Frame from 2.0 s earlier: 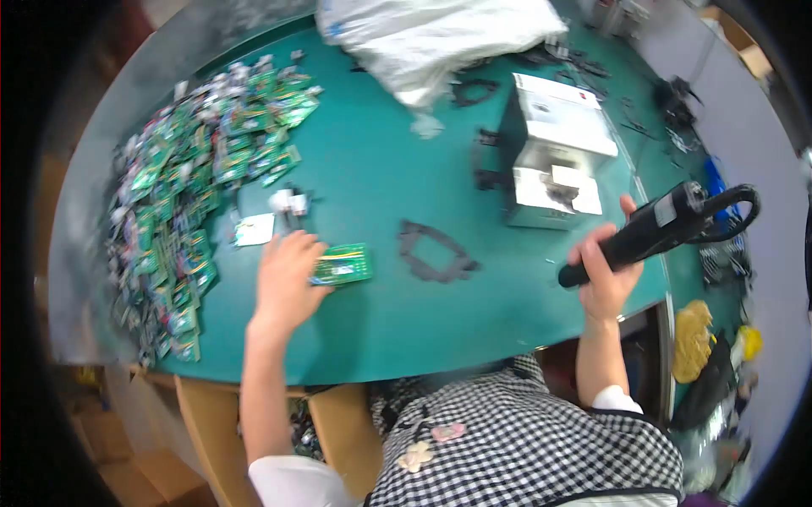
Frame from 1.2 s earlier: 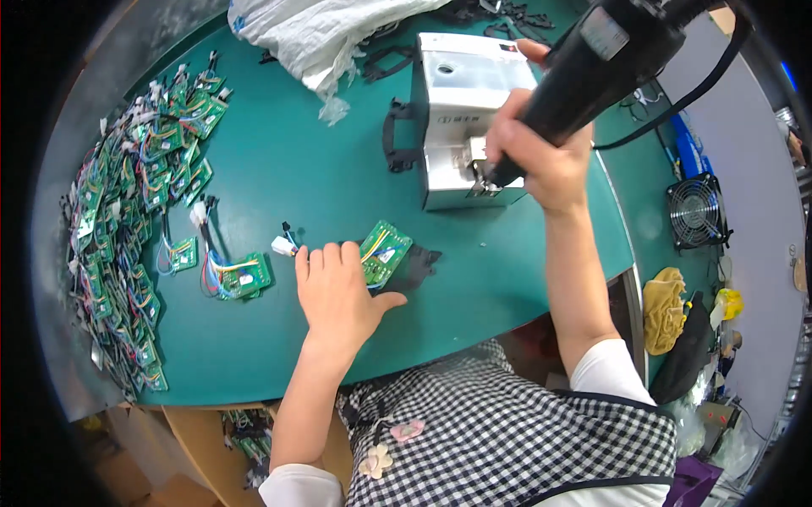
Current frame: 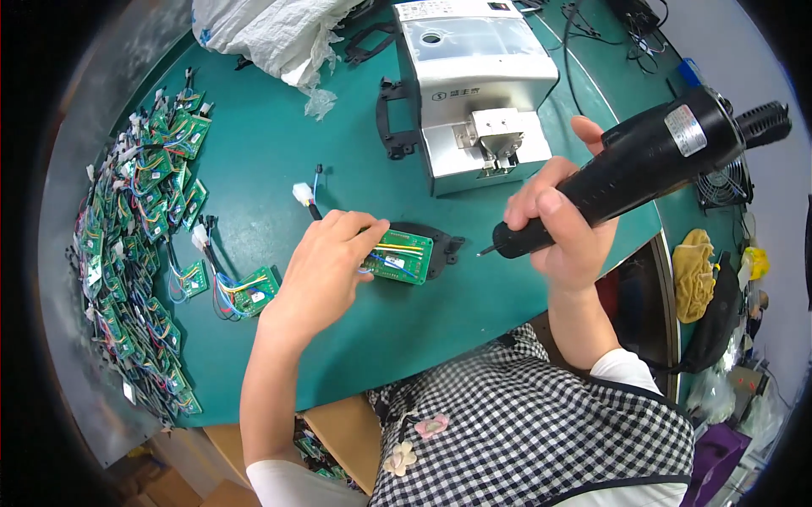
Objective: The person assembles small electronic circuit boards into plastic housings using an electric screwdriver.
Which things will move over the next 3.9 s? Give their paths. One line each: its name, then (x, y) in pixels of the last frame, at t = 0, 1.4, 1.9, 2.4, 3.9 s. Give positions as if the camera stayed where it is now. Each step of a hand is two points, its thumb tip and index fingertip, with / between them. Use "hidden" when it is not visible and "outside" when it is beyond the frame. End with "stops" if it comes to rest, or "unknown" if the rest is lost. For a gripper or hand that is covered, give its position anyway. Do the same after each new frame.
black electric screwdriver: (628, 171) (622, 49) (576, 179) (616, 178) (641, 71)
green circuit board with wires: (398, 256) (420, 251) (428, 255) (432, 254) (445, 257)
black plastic housing frame: (416, 250) (426, 254) (427, 257) (434, 257) (447, 259)
left hand: (360, 274)/(381, 226) (402, 285)/(400, 242) (412, 288)/(403, 250) (417, 288)/(409, 251) (427, 290)/(421, 260)
right hand: (540, 195)/(568, 115) (522, 102)/(569, 18) (469, 230)/(521, 124) (495, 204)/(538, 113) (538, 85)/(582, 6)

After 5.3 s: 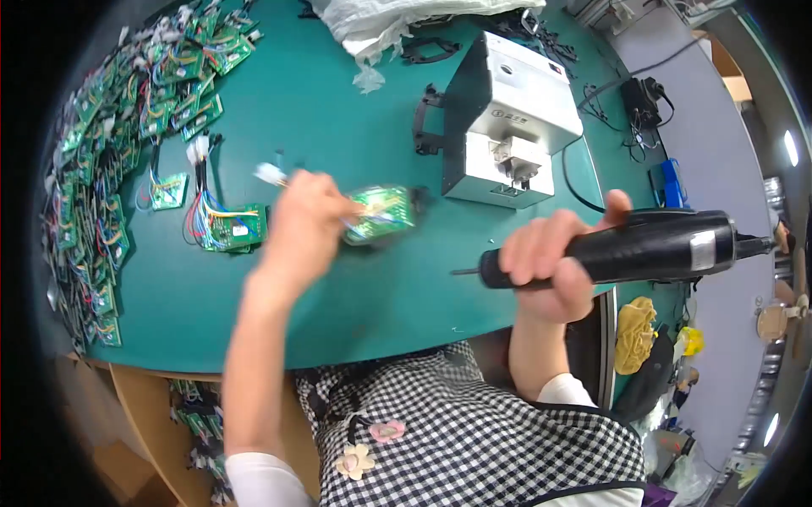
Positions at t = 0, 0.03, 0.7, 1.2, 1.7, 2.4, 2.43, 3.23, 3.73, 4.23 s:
black electric screwdriver: (619, 252) (626, 251) (581, 234) (644, 224) (640, 142) (583, 190) (585, 191) (620, 214) (625, 208) (544, 213)
green circuit board with wires: (378, 213) (352, 201) (308, 169) stops
black plastic housing frame: (384, 215) (359, 204) (313, 172) stops
green circuit board with wires: (237, 226) (237, 226) (237, 226) (217, 224) (297, 220) (408, 251) (408, 251) (412, 256) (419, 250) (416, 249)
black plastic housing frame: (428, 120) (428, 120) (401, 199) (395, 255) (395, 255) (408, 254) (408, 254) (413, 261) (419, 252) (415, 253)
left hand: (337, 221)/(356, 212) (317, 212)/(336, 200) (351, 230)/(377, 209) (209, 259)/(203, 208) (303, 270)/(270, 203) (385, 286)/(393, 236) (385, 285)/(393, 235) (388, 286)/(393, 241) (390, 275)/(393, 238) (389, 282)/(392, 248)
right hand: (568, 277)/(603, 178) (567, 270)/(606, 177) (523, 246)/(558, 187) (605, 202)/(643, 165) (557, 153)/(577, 110) (493, 197)/(545, 134) (492, 196)/(546, 135) (517, 196)/(579, 133) (557, 199)/(608, 147) (450, 252)/(478, 171)

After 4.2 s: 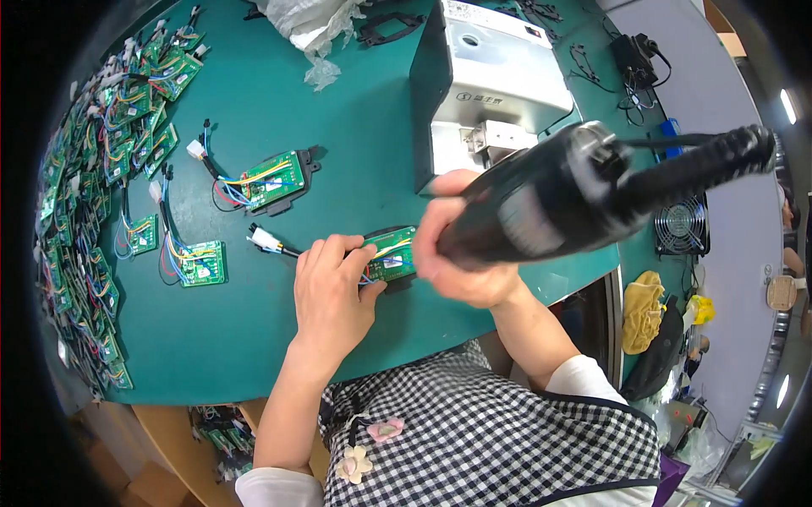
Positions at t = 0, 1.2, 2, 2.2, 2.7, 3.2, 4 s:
black electric screwdriver: (527, 209) (478, 149) (639, 114) (626, 148) (530, 237) (464, 264) (602, 163)
green circuit board with wires: (391, 255) (402, 259) (408, 254) (407, 251) (409, 247) (358, 235) (276, 217)
black plastic housing frame: (393, 256) (410, 272) (414, 257) (411, 254) (408, 251) (361, 238) (284, 219)
left hand: (372, 286)/(370, 252) (392, 288)/(392, 269) (383, 284)/(387, 258) (378, 270)/(386, 254) (388, 266)/(398, 255) (384, 264)/(382, 269) (340, 41)/outside
right hand: (422, 262)/(444, 167) (366, 207)/(415, 103) (548, 111)/(606, 59) (545, 154)/(593, 89) (408, 267)/(482, 159) (382, 302)/(381, 219) (583, 176)/(616, 156)

